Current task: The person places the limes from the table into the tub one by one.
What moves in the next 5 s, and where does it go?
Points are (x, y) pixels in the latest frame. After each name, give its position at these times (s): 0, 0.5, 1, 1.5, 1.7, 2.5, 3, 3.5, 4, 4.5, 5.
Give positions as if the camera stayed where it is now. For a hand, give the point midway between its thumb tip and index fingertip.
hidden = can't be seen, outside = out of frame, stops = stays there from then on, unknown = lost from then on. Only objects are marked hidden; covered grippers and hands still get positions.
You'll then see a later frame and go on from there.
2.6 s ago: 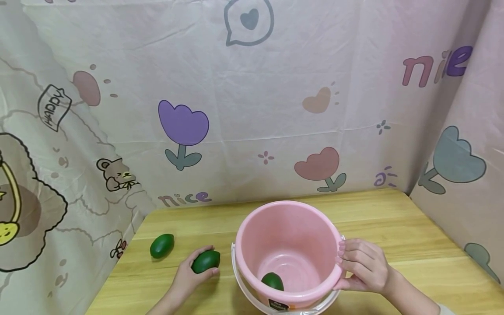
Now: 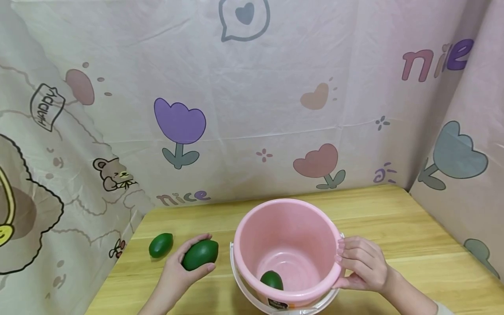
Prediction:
green lime: (201, 255) (203, 252) (204, 251) (203, 245) (202, 245) (211, 241) (223, 237) (227, 228) (234, 228) (243, 223) (256, 222)
left hand: (206, 251) (209, 250) (211, 247) (211, 241) (211, 239) (220, 237) (231, 234) (236, 228) (245, 227) (253, 222) (267, 221)

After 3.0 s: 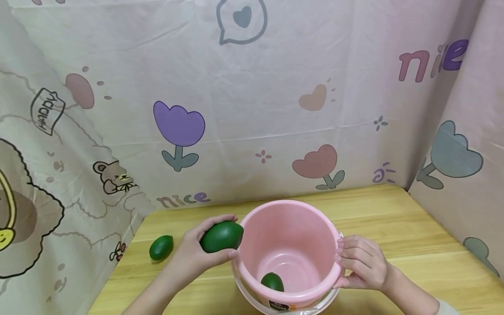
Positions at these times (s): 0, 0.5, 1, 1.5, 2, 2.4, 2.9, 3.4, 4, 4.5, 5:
green lime: (222, 237) (228, 229) (236, 228) (244, 223) (257, 222) (265, 222) (281, 253) stops
left hand: (230, 235) (236, 229) (244, 227) (253, 223) (267, 222) (275, 223) (270, 214) (257, 211) (250, 208) (240, 206) (229, 207)

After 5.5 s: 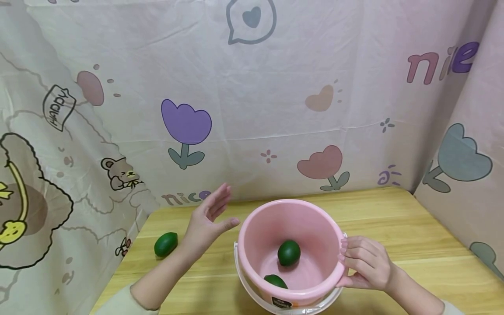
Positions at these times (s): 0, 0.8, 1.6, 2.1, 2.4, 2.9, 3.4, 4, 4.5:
left hand: (228, 204) (213, 204) (209, 206) (205, 206) (201, 205) (191, 202) (185, 201) (176, 200) (170, 198)

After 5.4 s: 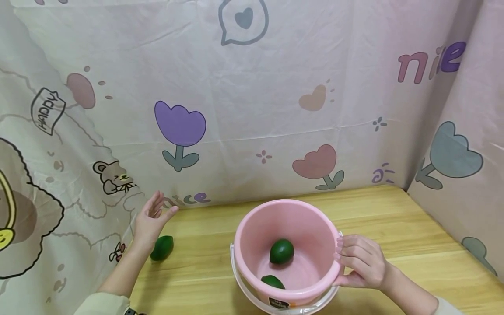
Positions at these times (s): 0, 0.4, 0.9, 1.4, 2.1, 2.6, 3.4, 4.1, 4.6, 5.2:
left hand: (158, 199) (156, 201) (156, 204) (154, 208) (152, 214) (152, 218) (153, 229) (154, 237) (154, 240) (162, 241)

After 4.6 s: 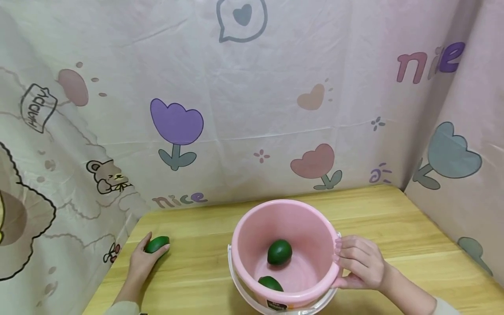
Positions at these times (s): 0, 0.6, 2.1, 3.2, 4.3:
green lime: (157, 247) (159, 244) (164, 249) (166, 253) (180, 251)
left hand: (150, 240) (158, 242) (164, 248) (167, 252) (181, 251)

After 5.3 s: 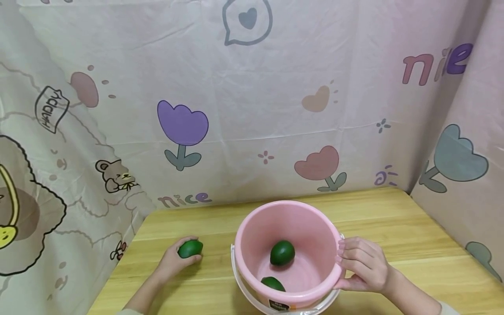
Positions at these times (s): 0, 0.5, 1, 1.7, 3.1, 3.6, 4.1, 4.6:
green lime: (190, 249) (195, 250) (198, 252) (199, 254) (206, 251) (208, 251) (212, 248) (218, 245)
left hand: (193, 249) (197, 251) (200, 254) (202, 258) (210, 254) (213, 255) (218, 253) (223, 251)

